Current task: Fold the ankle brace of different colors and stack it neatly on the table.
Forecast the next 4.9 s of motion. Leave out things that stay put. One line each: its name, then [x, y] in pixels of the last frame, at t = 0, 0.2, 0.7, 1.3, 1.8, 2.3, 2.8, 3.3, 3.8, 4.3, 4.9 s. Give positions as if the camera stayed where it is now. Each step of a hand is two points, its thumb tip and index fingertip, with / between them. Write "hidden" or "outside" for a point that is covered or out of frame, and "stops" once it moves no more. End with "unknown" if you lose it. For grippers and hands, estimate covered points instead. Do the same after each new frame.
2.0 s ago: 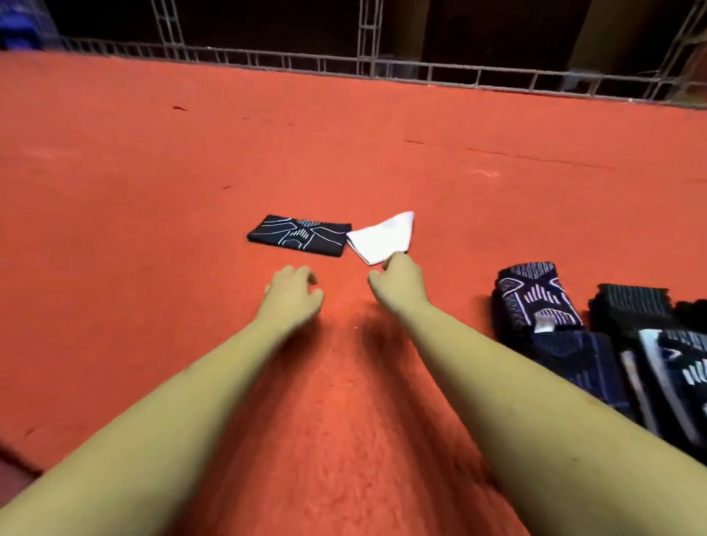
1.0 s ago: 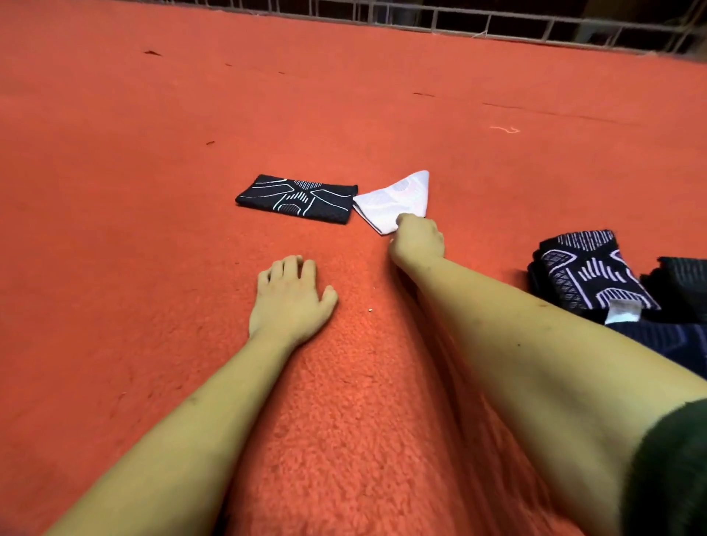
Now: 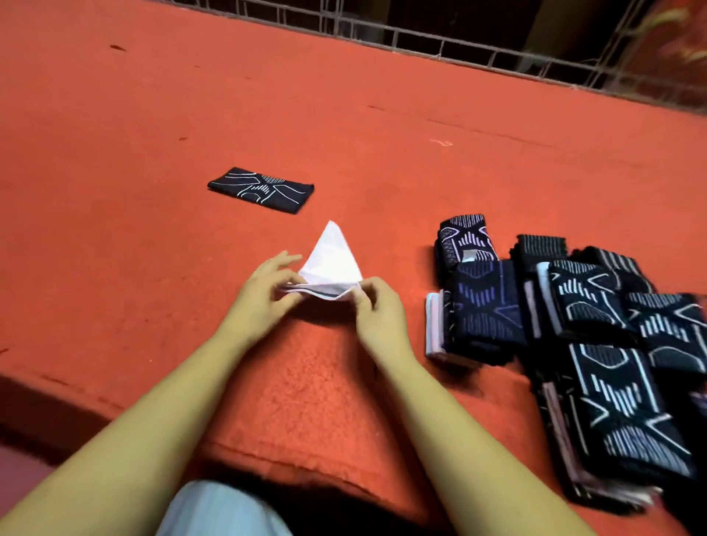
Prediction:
pale pink ankle brace: [329, 267] [324, 301] [322, 398] [318, 398] [327, 391] [342, 357] [343, 396] [346, 393] [353, 409] [347, 394] [348, 396]
left hand: [300, 296]/[304, 286] [316, 337]/[317, 335] [315, 410]/[310, 416] [304, 433]/[302, 437] [295, 408]/[303, 404] [307, 241]/[312, 247] [347, 443]/[345, 416] [331, 464]/[333, 443] [322, 431]/[335, 428] [312, 404]/[316, 399] [324, 444]/[321, 404]
right hand: [356, 292]/[349, 295] [361, 364]/[355, 337] [371, 415]/[370, 416] [321, 356]/[341, 359] [349, 374]/[352, 358] [357, 301]/[351, 305] [361, 443]/[360, 416] [383, 470]/[371, 435] [390, 424]/[380, 425] [376, 402]/[385, 399] [380, 446]/[374, 417]

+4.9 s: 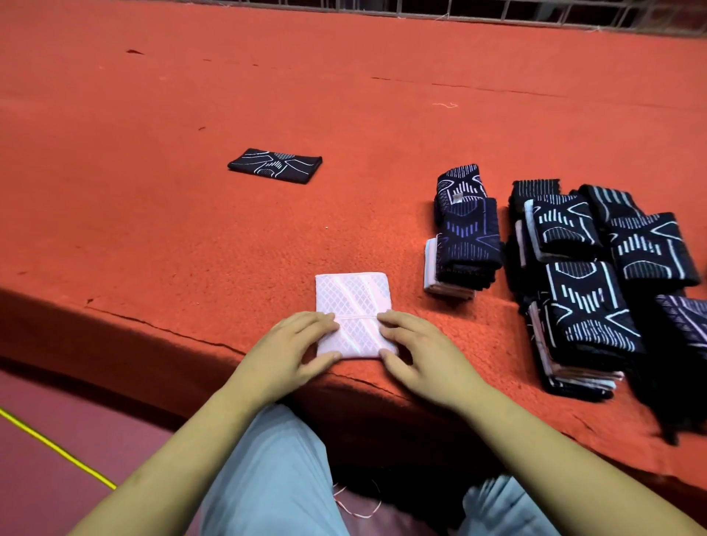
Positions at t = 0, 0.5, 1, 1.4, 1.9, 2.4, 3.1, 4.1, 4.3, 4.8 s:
pale pink ankle brace: [355, 316] [355, 314] [364, 337] [368, 334] [376, 327] [381, 299] [369, 301] [380, 289] stops
left hand: [338, 353]/[335, 328] [333, 355]/[335, 325] [339, 331]/[335, 337] [345, 314]/[329, 321] [369, 299]/[353, 300] [378, 275]/[372, 270] [314, 263]/[309, 259] [252, 238]/[240, 231] stops
right hand: [383, 354]/[379, 337] [393, 341]/[380, 324] [391, 339]/[396, 318] [397, 333]/[405, 315] [399, 336]/[410, 315] [387, 313]/[394, 328] [368, 251]/[378, 242] [305, 178]/[305, 177] [310, 174]/[310, 174] [303, 177]/[306, 179]

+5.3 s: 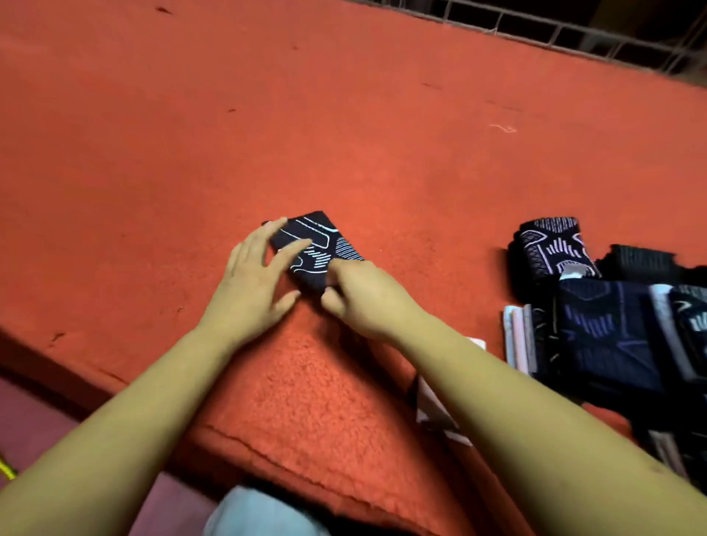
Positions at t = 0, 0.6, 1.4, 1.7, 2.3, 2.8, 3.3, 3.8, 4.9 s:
black ankle brace with white lines: [316, 254] [332, 394] [343, 430] [341, 422] [337, 426] [352, 435] [350, 417] [415, 438] [465, 384]
left hand: [295, 295]/[300, 245] [299, 429]/[317, 417] [291, 429]/[298, 413] [289, 432]/[286, 428] [309, 489]/[310, 425] [298, 411]/[290, 415] [320, 384]/[293, 397] [419, 379]/[413, 359] [452, 338]/[438, 324]
right hand: [328, 293]/[332, 289] [371, 415]/[356, 410] [376, 429]/[402, 426] [371, 441]/[379, 420] [380, 474]/[360, 437] [395, 423]/[413, 409] [392, 413]/[395, 413] [422, 412]/[406, 404] [514, 388]/[522, 389]

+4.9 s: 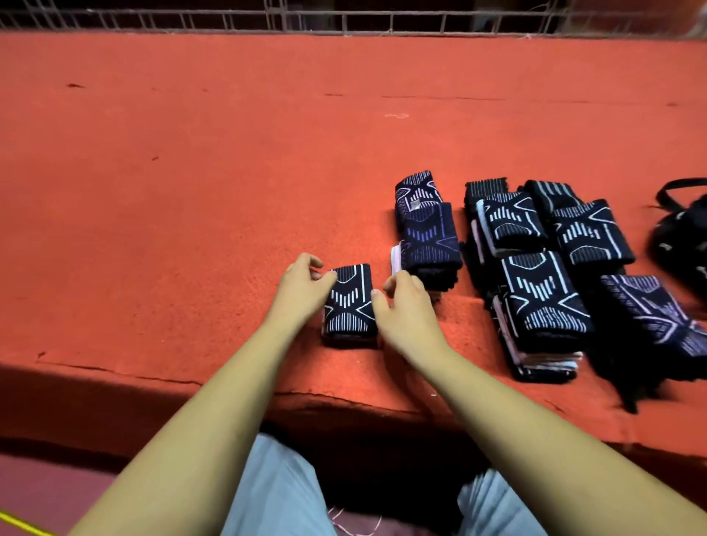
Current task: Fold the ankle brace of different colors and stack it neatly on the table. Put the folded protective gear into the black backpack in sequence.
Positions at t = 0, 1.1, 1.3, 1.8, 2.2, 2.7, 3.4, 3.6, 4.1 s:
black ankle brace with white lines: [349, 301] [359, 280] stops
stack of black braces with white pattern: [591, 235] [591, 235] [591, 235] [591, 235] [591, 235] [588, 244] [619, 218] [679, 174] outside
black backpack: [682, 243] [682, 243] [682, 243] [682, 243] [682, 243] [682, 243] [682, 243] [682, 243] outside
left hand: [333, 273]/[326, 267] [520, 153]/[524, 155] [564, 125]/[571, 128] [597, 132]/[598, 136] [586, 199]/[570, 207] [592, 208]/[549, 250] [614, 191]/[598, 212] [688, 136]/[653, 174] outside/[664, 218]
right hand: [376, 291]/[384, 291] [580, 150]/[579, 158] [646, 142]/[655, 146] [688, 159]/[700, 163] [625, 208]/[625, 215] [593, 234]/[591, 242] [621, 195]/[607, 215] [687, 148]/[656, 177] outside

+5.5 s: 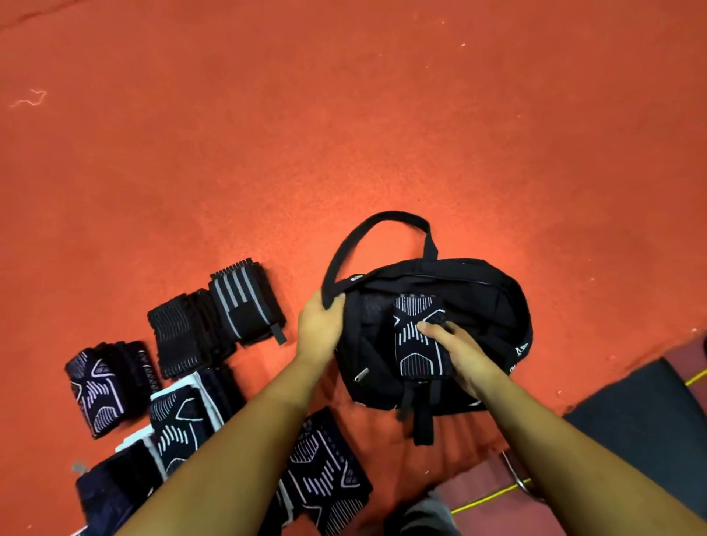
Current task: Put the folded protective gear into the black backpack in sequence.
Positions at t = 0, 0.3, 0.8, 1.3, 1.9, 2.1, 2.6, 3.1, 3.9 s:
stack of black braces with white pattern: [419, 338] [398, 329] [365, 326] stops
stack of black wraps with grey stripes: [247, 302] [247, 302] [247, 302] [247, 302] [247, 299] [248, 299] [249, 275] [394, 318] [411, 323]
black backpack: [433, 334] [427, 335] [418, 334] [415, 324] [415, 324] [415, 324] [415, 324] [425, 334] [424, 334]
left hand: [340, 296]/[343, 291] [341, 286]/[343, 288] [326, 284]/[335, 287] [285, 297]/[291, 305] [230, 307]/[232, 310] [235, 308]/[241, 313] [226, 271]/[246, 269] [334, 293]/[334, 295] [337, 291]/[338, 307]
right hand: [416, 325]/[416, 325] [396, 316]/[394, 311] [361, 318]/[367, 312] [360, 293]/[378, 277] [236, 295]/[271, 293] [221, 293]/[253, 301] [226, 264]/[230, 274] [394, 303]/[383, 300] [414, 314]/[418, 313]

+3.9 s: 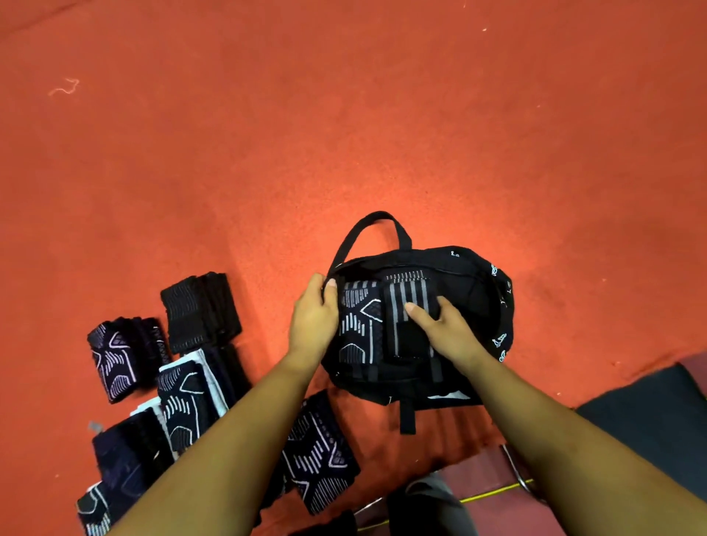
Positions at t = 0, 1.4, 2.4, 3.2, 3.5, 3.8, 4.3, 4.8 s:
stack of black wraps with grey stripes: [409, 316] [422, 307] stops
stack of black braces with purple pattern: [319, 453] [318, 444] [336, 434] [376, 327] [365, 330] [366, 321] [350, 330] [345, 312]
black backpack: [420, 327] [417, 326] [417, 326] [418, 333] [416, 331] [403, 333] [389, 331] [399, 327]
left hand: [332, 281]/[332, 296] [296, 467]/[286, 430] [308, 405]/[316, 368] [319, 321]/[324, 329] [327, 298]/[333, 295] [300, 300]/[314, 298] [282, 300]/[301, 303] [303, 284]/[313, 270]
right hand: [408, 308]/[414, 306] [302, 453]/[309, 452] [314, 430]/[322, 386] [364, 312]/[370, 308] [353, 314]/[369, 300] [356, 306]/[370, 294] [337, 307]/[361, 299] [321, 326]/[374, 278]

